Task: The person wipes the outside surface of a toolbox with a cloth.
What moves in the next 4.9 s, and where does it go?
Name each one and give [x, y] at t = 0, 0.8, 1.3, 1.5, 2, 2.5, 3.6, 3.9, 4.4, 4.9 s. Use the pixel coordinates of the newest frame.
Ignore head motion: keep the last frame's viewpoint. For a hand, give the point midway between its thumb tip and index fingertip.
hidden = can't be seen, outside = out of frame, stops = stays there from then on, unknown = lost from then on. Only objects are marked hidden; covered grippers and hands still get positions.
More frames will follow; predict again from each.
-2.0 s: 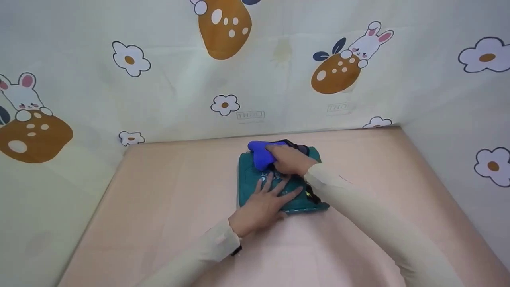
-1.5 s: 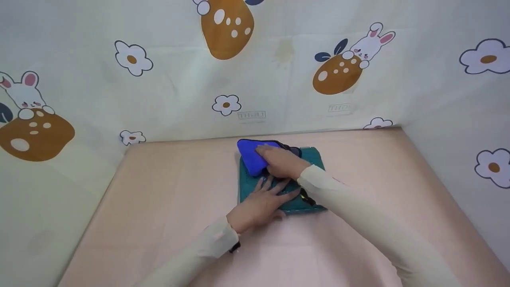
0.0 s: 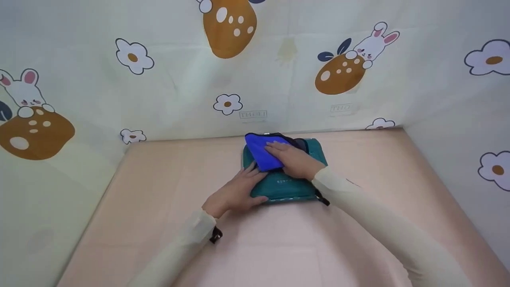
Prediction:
blue cloth with black trim: [268, 150] [285, 152] [298, 151] [303, 151] [307, 149] [308, 149] [310, 155] [311, 157] [312, 160] [311, 162]
right hand: [268, 159] [284, 159] [298, 158] [303, 157] [309, 155] [310, 156] [311, 163] [312, 165] [312, 169] [310, 170]

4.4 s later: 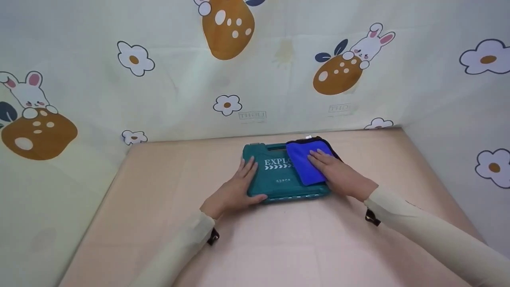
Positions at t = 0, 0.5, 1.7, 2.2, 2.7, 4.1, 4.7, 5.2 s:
blue cloth with black trim: [311, 159] [310, 161] [279, 165] [266, 165] [263, 165] [273, 183] [288, 184] [303, 181]
right hand: [311, 168] [308, 169] [274, 175] [261, 174] [257, 175] [275, 194] [290, 198] [304, 196]

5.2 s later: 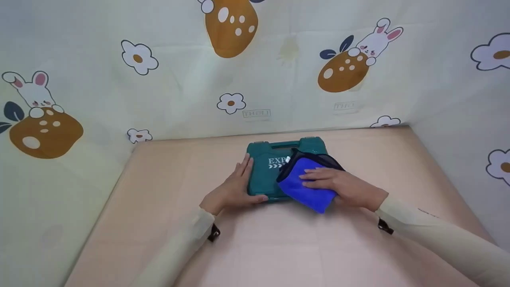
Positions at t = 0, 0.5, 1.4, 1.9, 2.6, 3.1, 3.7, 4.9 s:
blue cloth with black trim: [308, 180] [321, 175] [330, 170] [328, 170] [305, 179] [277, 194] [268, 197] [315, 195]
right hand: [309, 195] [325, 187] [333, 183] [326, 182] [303, 191] [274, 209] [262, 214] [309, 212]

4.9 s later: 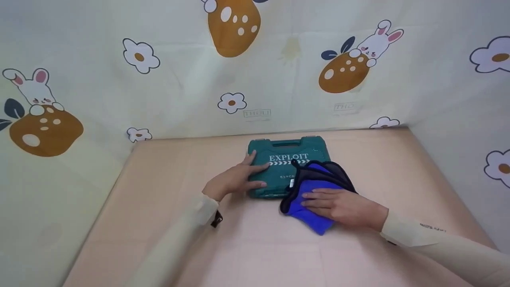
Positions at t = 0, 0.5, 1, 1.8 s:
blue cloth with black trim: [316, 195] [329, 194] [341, 184] hidden
right hand: [309, 211] [324, 210] [341, 194] unknown

